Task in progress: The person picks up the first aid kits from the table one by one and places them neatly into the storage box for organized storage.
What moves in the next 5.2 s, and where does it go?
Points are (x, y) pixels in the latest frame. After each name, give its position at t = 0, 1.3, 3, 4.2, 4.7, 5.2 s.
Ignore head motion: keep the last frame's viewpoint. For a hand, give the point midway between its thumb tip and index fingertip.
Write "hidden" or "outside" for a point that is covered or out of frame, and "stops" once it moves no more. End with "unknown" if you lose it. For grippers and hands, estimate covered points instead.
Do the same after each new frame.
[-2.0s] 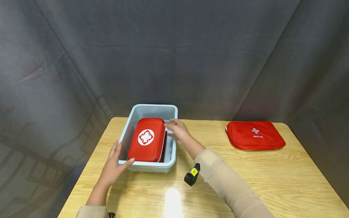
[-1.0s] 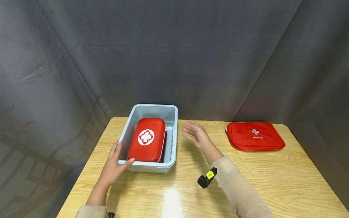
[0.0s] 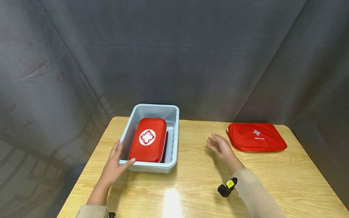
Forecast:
right hand: (215, 135) (241, 147) (253, 148) unknown

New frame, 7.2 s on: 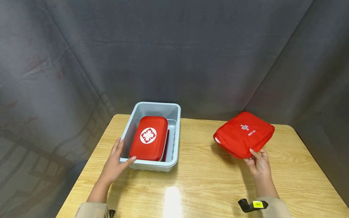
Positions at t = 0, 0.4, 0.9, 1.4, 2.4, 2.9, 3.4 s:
red fabric first aid pouch with white cross: (244, 134) (235, 132) (229, 129) (218, 126) (197, 127) (191, 128) (183, 128)
right hand: (258, 149) (251, 147) (245, 144) (235, 142) (215, 141) (209, 140) (201, 139)

